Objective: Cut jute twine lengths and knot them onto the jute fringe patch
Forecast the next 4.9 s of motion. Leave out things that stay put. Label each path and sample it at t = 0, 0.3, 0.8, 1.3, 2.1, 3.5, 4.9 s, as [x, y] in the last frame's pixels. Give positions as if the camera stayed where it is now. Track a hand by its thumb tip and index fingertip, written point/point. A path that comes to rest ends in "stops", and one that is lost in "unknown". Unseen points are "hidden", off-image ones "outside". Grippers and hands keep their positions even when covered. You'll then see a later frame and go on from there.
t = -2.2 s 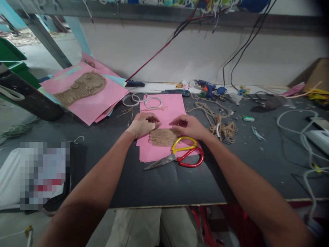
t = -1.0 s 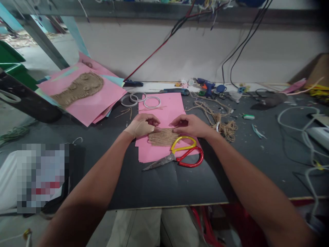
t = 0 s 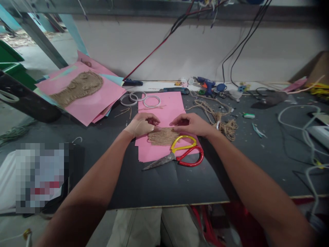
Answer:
left hand: [160, 130]/[159, 124] [160, 130]/[159, 124] [161, 130]/[159, 124] [160, 130]/[159, 124] [159, 130]/[159, 125] [159, 130]/[159, 125] [146, 111]/[146, 111]
right hand: [174, 130]/[172, 125] [175, 129]/[172, 125] [175, 130]/[173, 125] [172, 125]/[172, 124] [173, 128]/[171, 125] [173, 131]/[172, 126] [167, 148]/[170, 142]

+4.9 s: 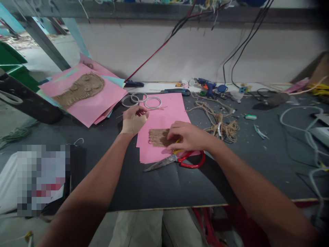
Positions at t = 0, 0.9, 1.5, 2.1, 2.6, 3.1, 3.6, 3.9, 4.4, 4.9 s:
scissors with red and yellow handles: [176, 157] [174, 166] [174, 170] stops
short cut jute strand: hidden hidden [165, 120] [164, 120] [164, 125] stops
left hand: [148, 113]/[147, 112] [149, 116]/[149, 112] [157, 121]/[157, 121] [154, 123]/[154, 125] [152, 128]/[152, 129] [151, 125]/[153, 126] [151, 126]/[152, 126] [152, 125]/[152, 125] [154, 125]/[153, 125] [153, 129]/[153, 128]
right hand: [168, 150]/[172, 144] [173, 171]/[176, 162] [171, 127]/[175, 130] [176, 123]/[176, 123] [175, 123]/[171, 123] [175, 125]/[171, 126] [177, 124]/[174, 125] stops

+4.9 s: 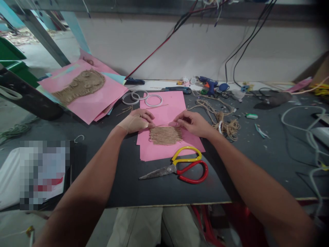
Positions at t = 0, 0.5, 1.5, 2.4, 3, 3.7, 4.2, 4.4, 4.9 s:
left hand: [153, 127]/[153, 125] [153, 127]/[153, 127] [153, 127]/[153, 127] [154, 127]/[153, 127] [153, 124]/[152, 124] [154, 126]/[155, 125] [159, 128]/[158, 128] stops
right hand: [178, 121]/[175, 122] [177, 123]/[175, 125] [178, 124]/[173, 127] [181, 131]/[174, 129] [176, 134]/[174, 128] [171, 132]/[168, 126] [169, 133]/[167, 128] [170, 133]/[167, 128] [172, 132]/[171, 128]

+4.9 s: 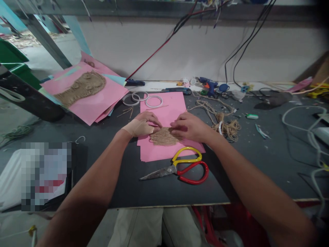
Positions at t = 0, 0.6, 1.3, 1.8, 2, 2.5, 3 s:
left hand: [159, 129]/[160, 128] [159, 129]/[159, 129] [158, 126]/[157, 127] [157, 125]/[157, 127] [157, 125]/[157, 126] [157, 122]/[157, 122] [157, 117]/[156, 115]
right hand: [172, 133]/[171, 129] [170, 136]/[169, 130] [170, 130]/[166, 125] [182, 124]/[171, 128] [179, 126]/[170, 129] [181, 120]/[176, 117] [180, 124]/[175, 122]

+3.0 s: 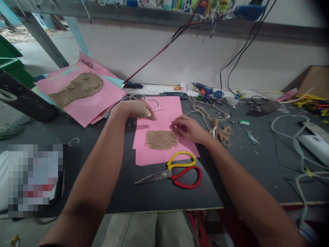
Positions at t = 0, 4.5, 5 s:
left hand: [154, 121]/[153, 119] [155, 112]/[156, 110] [155, 113]/[154, 111]

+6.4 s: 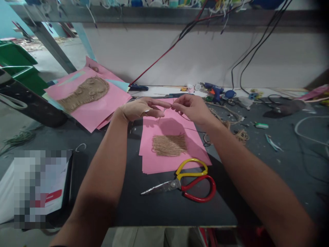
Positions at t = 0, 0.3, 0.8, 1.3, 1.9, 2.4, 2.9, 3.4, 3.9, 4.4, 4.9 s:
long jute twine with bundled end: [226, 129] [226, 129] [226, 130] [226, 130] [227, 131] [227, 131] [227, 131] [227, 132] [215, 135] [229, 138] [230, 137]
left hand: [164, 117]/[173, 107] [165, 116]/[175, 104] [165, 115]/[176, 103] [164, 114]/[174, 104] [163, 112]/[175, 104] [160, 107]/[173, 104] [159, 108]/[173, 106] [163, 111]/[176, 103] [154, 95]/[163, 90] [128, 75]/[137, 70] [123, 70]/[133, 65]
right hand: [172, 105]/[175, 106] [171, 104]/[175, 104] [172, 103]/[176, 101] [172, 101]/[177, 102] [173, 104]/[174, 103] [173, 104]/[174, 102] [172, 103]/[176, 101] [170, 104]/[175, 101] [175, 119]/[174, 113] [205, 120]/[204, 122] [221, 121]/[219, 120]

